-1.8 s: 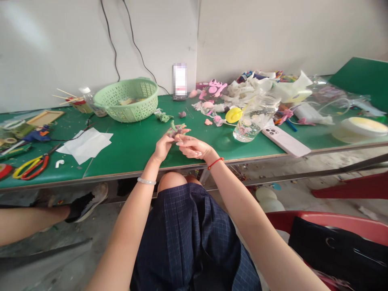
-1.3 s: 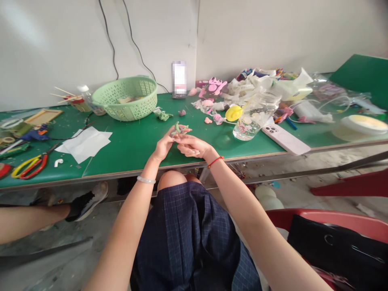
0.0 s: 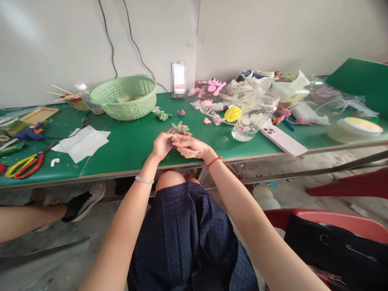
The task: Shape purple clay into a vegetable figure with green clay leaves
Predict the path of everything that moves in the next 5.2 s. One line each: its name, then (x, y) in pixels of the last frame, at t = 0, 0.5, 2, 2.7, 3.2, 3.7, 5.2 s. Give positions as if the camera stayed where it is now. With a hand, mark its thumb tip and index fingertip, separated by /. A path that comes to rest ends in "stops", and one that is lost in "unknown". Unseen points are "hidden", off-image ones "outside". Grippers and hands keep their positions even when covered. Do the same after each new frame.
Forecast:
left hand: (173, 132)/(185, 126) (173, 122)/(186, 125) (170, 121)/(181, 121) (168, 122)/(177, 120) (171, 124)/(178, 121) (174, 126)/(182, 125) (167, 119)/(178, 120)
right hand: (171, 144)/(178, 141) (171, 142)/(179, 141) (171, 144)/(177, 141) (171, 143)/(177, 140) (170, 143)/(177, 141) (171, 142)/(177, 141) (175, 125)/(190, 130)

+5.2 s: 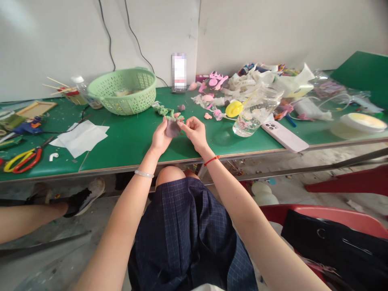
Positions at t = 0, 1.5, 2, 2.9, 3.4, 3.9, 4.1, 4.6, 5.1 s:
purple clay vegetable figure with green leaves: (173, 127) (174, 128) (168, 121) (177, 121) (179, 120) (183, 114) (176, 118) (179, 120) (181, 122)
left hand: (166, 114)/(178, 114) (170, 115)/(180, 116) (161, 113)/(166, 111) (166, 114)/(171, 114) (174, 118)/(174, 119) (177, 120)/(174, 112) (178, 121)/(179, 115) (176, 118)/(181, 116) (180, 123)/(186, 113)
right hand: (175, 119)/(190, 125) (176, 120)/(187, 129) (165, 135)/(169, 127) (176, 119)/(179, 127) (184, 112)/(191, 128) (182, 115)/(183, 121) (174, 124)/(176, 121) (177, 130)/(185, 130) (179, 130)/(187, 128)

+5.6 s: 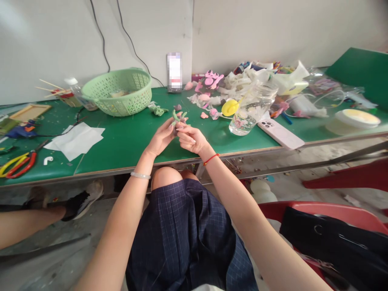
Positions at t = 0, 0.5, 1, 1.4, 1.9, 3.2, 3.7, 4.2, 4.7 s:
purple clay vegetable figure with green leaves: (178, 122) (179, 122) (176, 121) (171, 122) (163, 120) (174, 123) stops
left hand: (175, 125)/(183, 116) (177, 128)/(181, 115) (174, 124)/(180, 118) (170, 120)/(170, 116) (168, 116)/(167, 119) (164, 117)/(170, 120) (167, 119)/(170, 125) (167, 118)/(171, 124) (168, 117)/(172, 123)
right hand: (176, 130)/(183, 127) (176, 130)/(183, 129) (175, 131)/(184, 128) (172, 121)/(177, 126) (169, 123)/(170, 127) (179, 118)/(188, 130) (180, 116)/(189, 130) (180, 116)/(183, 125) (181, 117)/(186, 126)

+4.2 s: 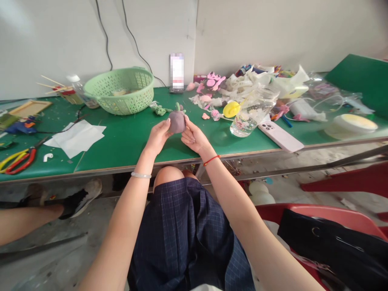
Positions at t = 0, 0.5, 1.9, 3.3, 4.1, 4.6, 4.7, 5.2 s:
left hand: (170, 118)/(172, 124) (170, 117)/(174, 123) (165, 113)/(170, 119) (171, 119)/(170, 123) (166, 114)/(176, 116) (169, 117)/(181, 118) stops
right hand: (182, 117)/(185, 125) (183, 117)/(188, 127) (177, 117)/(185, 129) (185, 118)/(188, 123) (185, 117)/(180, 121) (178, 127)/(184, 127) (178, 128)/(186, 128) (174, 132)/(181, 131)

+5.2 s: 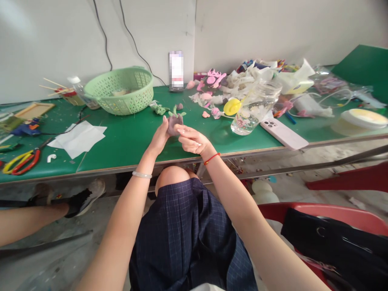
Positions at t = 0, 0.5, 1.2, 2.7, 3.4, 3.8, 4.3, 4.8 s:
purple clay vegetable figure with green leaves: (175, 124) (178, 126) (177, 124) (176, 123) (177, 124) (177, 122) (166, 117) (176, 120)
left hand: (167, 114)/(180, 118) (174, 118)/(184, 120) (173, 118)/(182, 123) (168, 116)/(182, 119) (170, 117)/(182, 122) (170, 117)/(181, 118) (163, 114)/(165, 112) (181, 124)/(165, 107)
right hand: (174, 131)/(180, 130) (177, 127)/(178, 127) (178, 127)/(178, 126) (174, 131)/(176, 131) (172, 131)/(176, 132) (173, 129)/(177, 130) (176, 118)/(181, 124) (179, 115)/(185, 123)

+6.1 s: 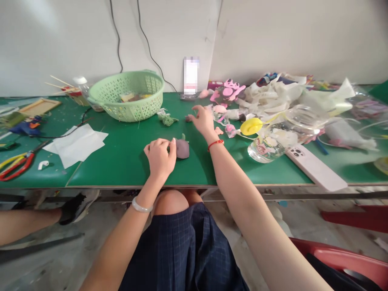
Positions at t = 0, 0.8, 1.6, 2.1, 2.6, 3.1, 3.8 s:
tiny green clay piece: hidden hidden hidden (183, 114) (189, 106) (186, 107) (180, 112)
left hand: (174, 140)/(175, 151) (174, 125)/(176, 119) (176, 120)/(179, 120) (176, 117)/(177, 120) (170, 116)/(176, 117) (171, 121)/(175, 118) (184, 123)/(183, 118)
right hand: (190, 116)/(192, 110) (181, 122)/(178, 117) (171, 114)/(179, 123) (181, 101)/(185, 116) (189, 102)/(187, 103) (186, 109)/(185, 105) (176, 108)/(179, 113)

